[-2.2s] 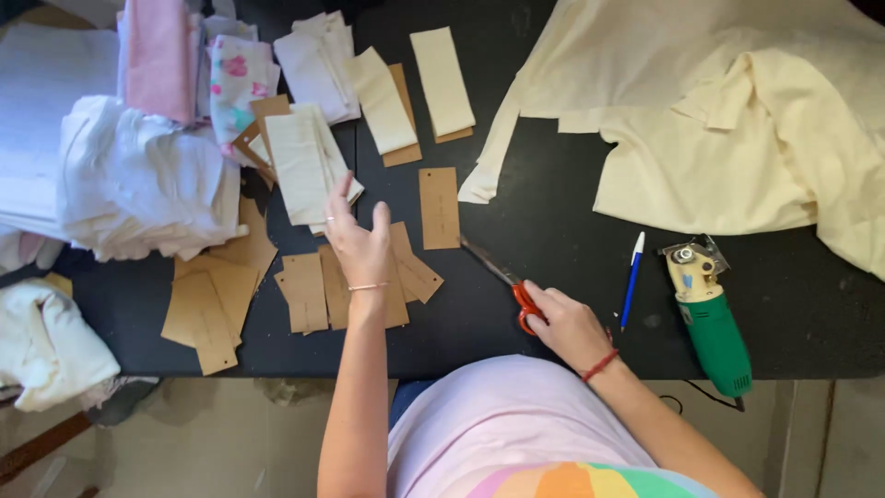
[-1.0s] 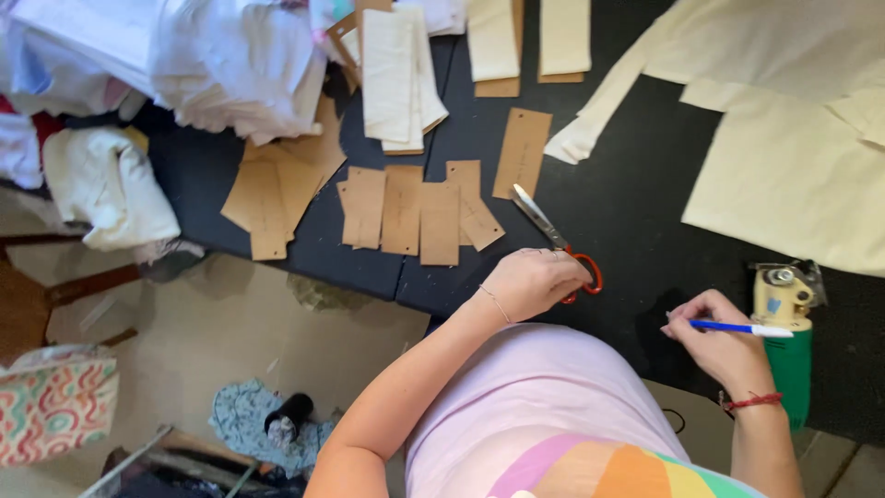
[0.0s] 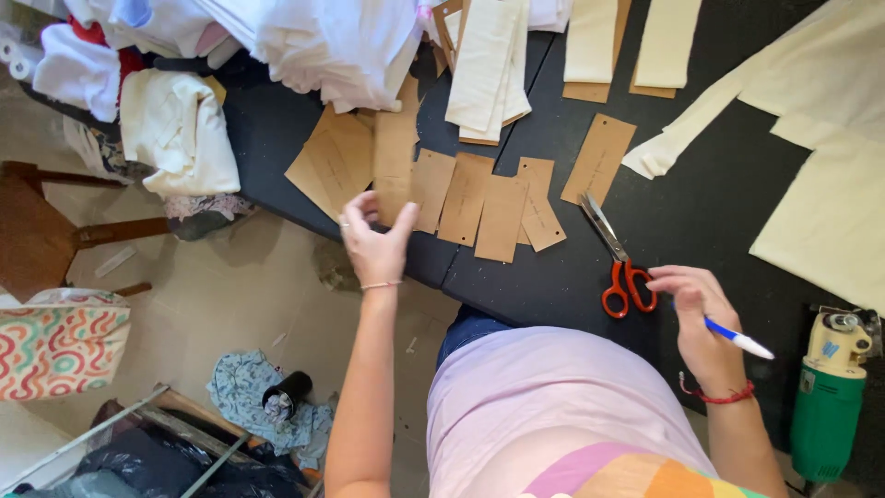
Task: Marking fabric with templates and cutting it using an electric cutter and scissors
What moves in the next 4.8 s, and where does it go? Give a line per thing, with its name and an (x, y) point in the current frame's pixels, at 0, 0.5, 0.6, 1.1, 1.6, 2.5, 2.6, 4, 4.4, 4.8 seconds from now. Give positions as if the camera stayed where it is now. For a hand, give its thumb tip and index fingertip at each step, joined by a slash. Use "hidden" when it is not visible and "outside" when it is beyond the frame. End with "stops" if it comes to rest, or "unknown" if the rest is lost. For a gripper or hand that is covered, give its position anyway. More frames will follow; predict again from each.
blue pen with white cap: (726, 333) (865, 278) outside (843, 225) (835, 219) outside outside (746, 344) (753, 353) (753, 353)
green electric rotary cutter: (830, 394) (830, 394) (830, 394) (830, 394) (830, 394) (830, 394) (830, 394) (830, 394) (828, 376) (821, 378)
long brown cardboard template: (394, 166) (793, 233) (832, 218) (802, 212) (802, 203) (798, 227) (798, 226) (787, 213) (693, 119) (491, 62)
left hand: (411, 208)/(374, 196) (772, 270)/(763, 206) (766, 249)/(773, 213) (759, 214)/(782, 205) (774, 234)/(816, 209) (818, 210)/(856, 185) (816, 209)/(848, 187) (761, 269)/(816, 209) (688, 121)/(714, 106) (449, 132)/(490, 67)
right hand: (690, 288)/(649, 293) (814, 248)/(826, 247) (841, 246)/(882, 229) (822, 232)/(861, 207) (818, 228)/(854, 205) outside outside (751, 355)/(765, 360) (808, 391)/outside (800, 396)/(866, 396)

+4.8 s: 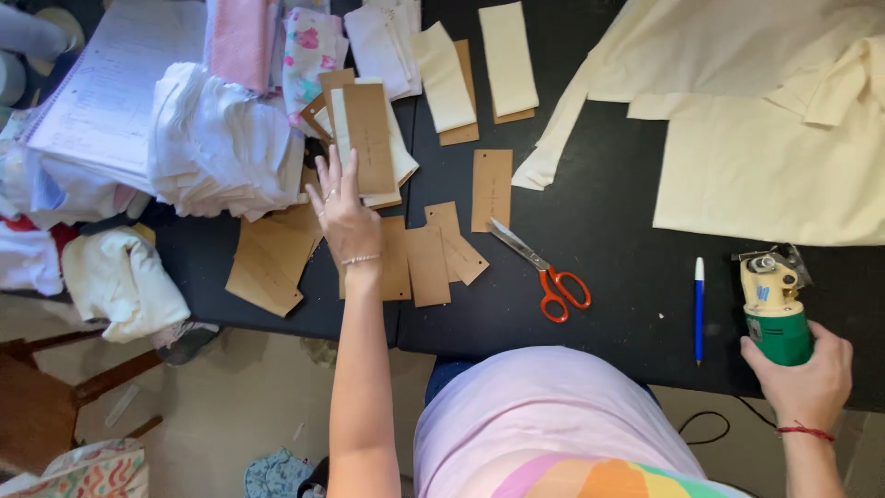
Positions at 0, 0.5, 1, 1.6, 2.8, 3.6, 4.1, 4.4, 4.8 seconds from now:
green electric rotary cutter: (777, 315) (718, 346) (712, 322) (725, 284) (814, 175) (798, 127) (749, 133) (786, 262) (785, 315)
large cream fabric: (754, 118) (754, 118) (754, 118) (754, 118) (819, 76) (797, 79) (804, 93) stops
folded cream fabric strip: hidden hidden hidden hidden (691, 172) (688, 175) (680, 195) (589, 291) (527, 282)
left hand: (344, 212)/(351, 151) (673, 238)/(696, 212) (669, 240)/(697, 219) (668, 239)/(697, 219) (663, 235)/(687, 214) (660, 231)/(682, 216) (671, 244)/(681, 235) (602, 276)/(585, 244) (526, 279)/(518, 275)
right hand: (750, 343)/(805, 325) (717, 347)/(726, 321) (700, 305)/(735, 292) (707, 264)/(743, 256) (809, 178)/(797, 133) (814, 136)/(785, 99) (761, 158)/(746, 111) (755, 270)/(810, 238) (753, 319)/(819, 305)

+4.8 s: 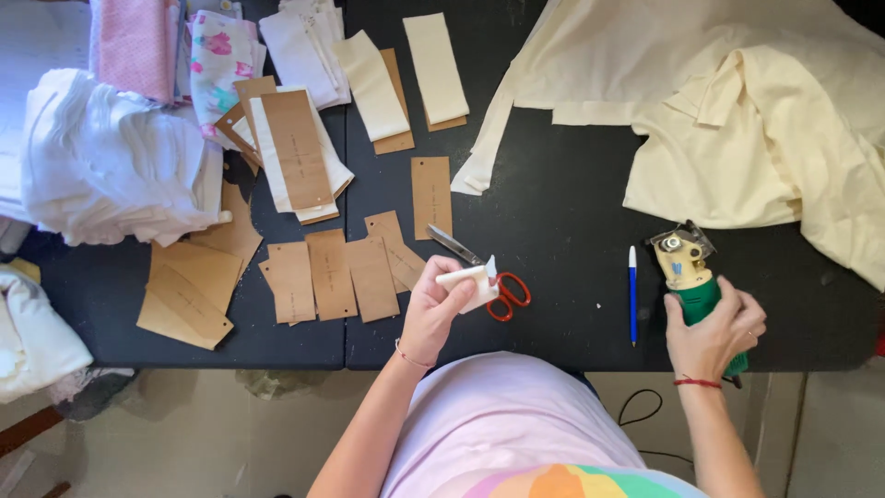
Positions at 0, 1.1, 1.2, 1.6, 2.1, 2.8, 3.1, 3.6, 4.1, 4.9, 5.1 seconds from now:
red-handled scissors: (485, 271) (499, 360) (503, 360) (491, 355) (477, 338) (535, 315) (531, 301) (624, 250) (654, 139) (644, 153) (629, 184)
large cream fabric: (705, 104) (705, 104) (705, 104) (705, 104) (705, 104) (705, 104) (705, 104) (712, 112) (720, 101) (709, 71) (709, 71)
folded cream fabric strip: (470, 285) (413, 276) (414, 276) (425, 284) (447, 295) (287, 122) (287, 130) stops
small cream fabric scraps: hidden hidden hidden hidden hidden hidden hidden hidden (634, 102) (595, 156) (551, 183)
left hand: (468, 282)/(461, 279) (390, 293)/(387, 280) (391, 292)/(388, 279) (403, 300)/(399, 286) (428, 317)/(420, 313) (273, 165)/(268, 162) (396, 202)/(409, 195) (585, 133)/(580, 108) (616, 111)/(609, 104) (602, 163)/(598, 158) (541, 180)/(535, 171)
right hand: (671, 300)/(722, 282) (551, 417)/(506, 392) (554, 414)/(510, 390) (530, 415)/(498, 384) (508, 400)/(485, 364) (519, 360)/(528, 340) (550, 331)/(542, 302) (609, 268)/(609, 261) (683, 134)/(624, 155) (662, 150)/(624, 173) (653, 172)/(607, 203)

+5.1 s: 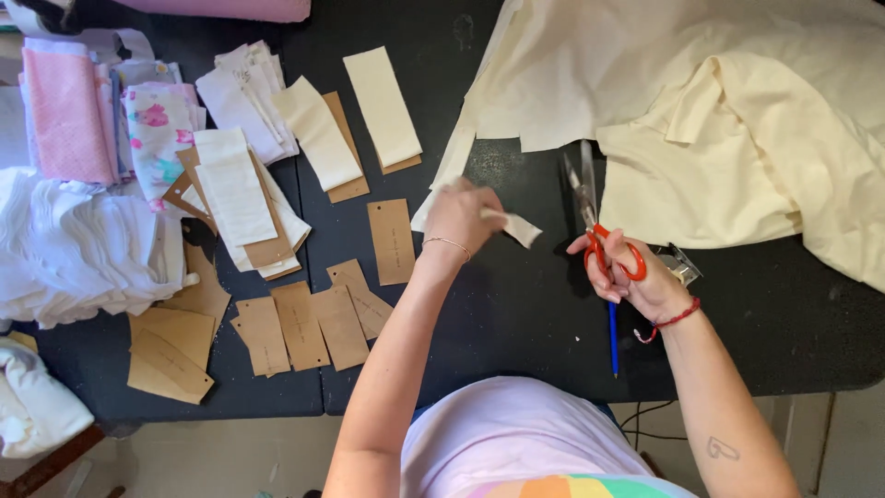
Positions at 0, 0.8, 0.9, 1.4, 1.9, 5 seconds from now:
red-handled scissors: (593, 228) (507, 165) (512, 190) (476, 316) (476, 329) (473, 333)
large cream fabric: (691, 111) (691, 111) (691, 111) hidden hidden (638, 151)
small cream fabric scraps: (514, 225) (454, 208) (451, 257) (314, 440) hidden hidden
left hand: (504, 223)/(496, 213) (466, 234)/(452, 225) (452, 280)/(438, 265) (322, 452)/(319, 442) (259, 435)/(247, 428) (455, 150)/(431, 138)
right hand: (612, 222)/(572, 248) (507, 210)/(505, 189) (509, 239)/(505, 215) (453, 369)/(455, 346) (474, 372)/(464, 350) outside

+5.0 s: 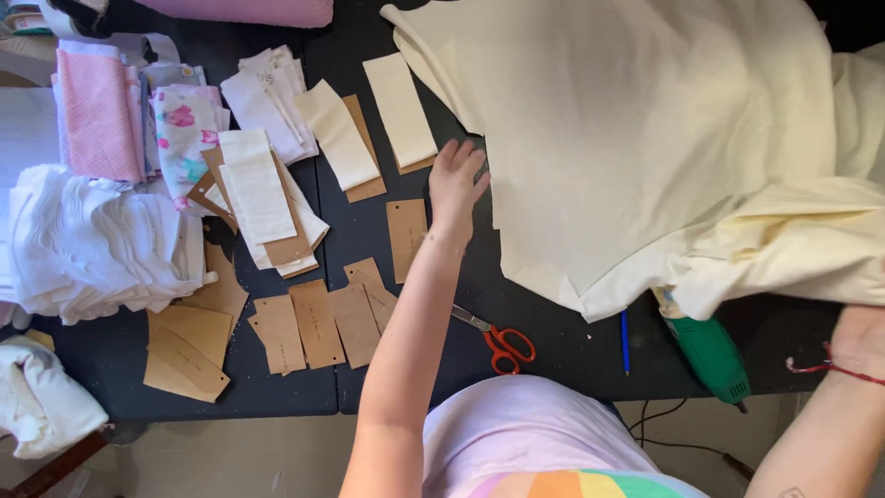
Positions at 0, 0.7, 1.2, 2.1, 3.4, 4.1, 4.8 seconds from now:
large cream fabric: (650, 152) (656, 143) (693, 67) (644, 217) (652, 202) (653, 209) (640, 200)
left hand: (479, 149)/(451, 140) (434, 90)/(446, 83) (413, 16)/(430, 9) (471, 306)/(467, 294) (513, 209)/(522, 186) (561, 278)/(561, 279) (533, 268)/(528, 211)
right hand: outside (616, 305)/(605, 304) (820, 161)/(832, 167) (618, 312)/(628, 309) (592, 259)/(598, 249) (596, 257)/(605, 244) (567, 298)/(576, 292)

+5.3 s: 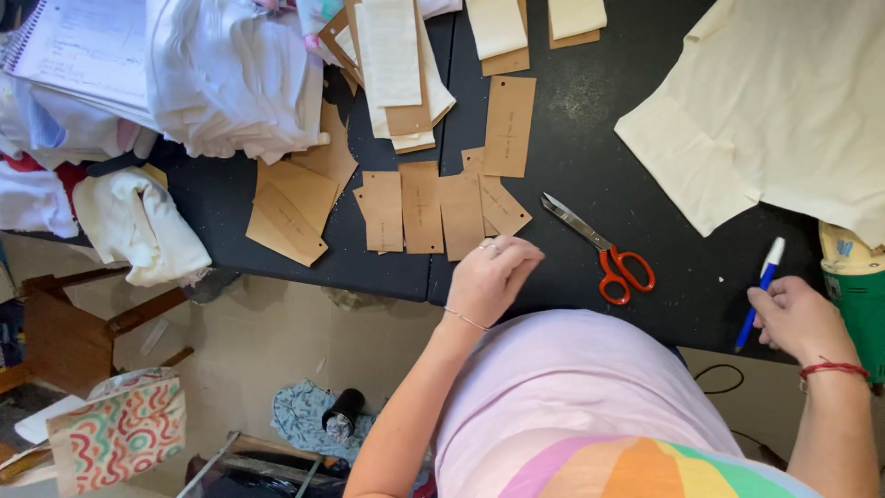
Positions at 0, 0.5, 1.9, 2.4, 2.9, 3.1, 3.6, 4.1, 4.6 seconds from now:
blue pen with white cap: (758, 293) (671, 295) (725, 299) (775, 224) (800, 192) (802, 190) (800, 196) (869, 234) (833, 232)
short brown cardboard template: (290, 225) (290, 225) (283, 224) (631, 211) (692, 175) stops
left hand: (535, 257)/(539, 257) (478, 268)/(472, 246) (315, 260)/(295, 248) (575, 193)/(573, 182) (669, 143)/(650, 138) (670, 143)/(651, 139) (703, 183)/(711, 164) (696, 209)/(710, 167) (716, 214)/(713, 167)
right hand: (752, 292)/(762, 303) (663, 272)/(663, 263) (696, 269)/(681, 257) (694, 222)/(715, 185) (731, 193)/(749, 180) (731, 192)/(748, 180) (742, 195)/(757, 182) (832, 222)/(826, 199) (761, 220)/(763, 223)

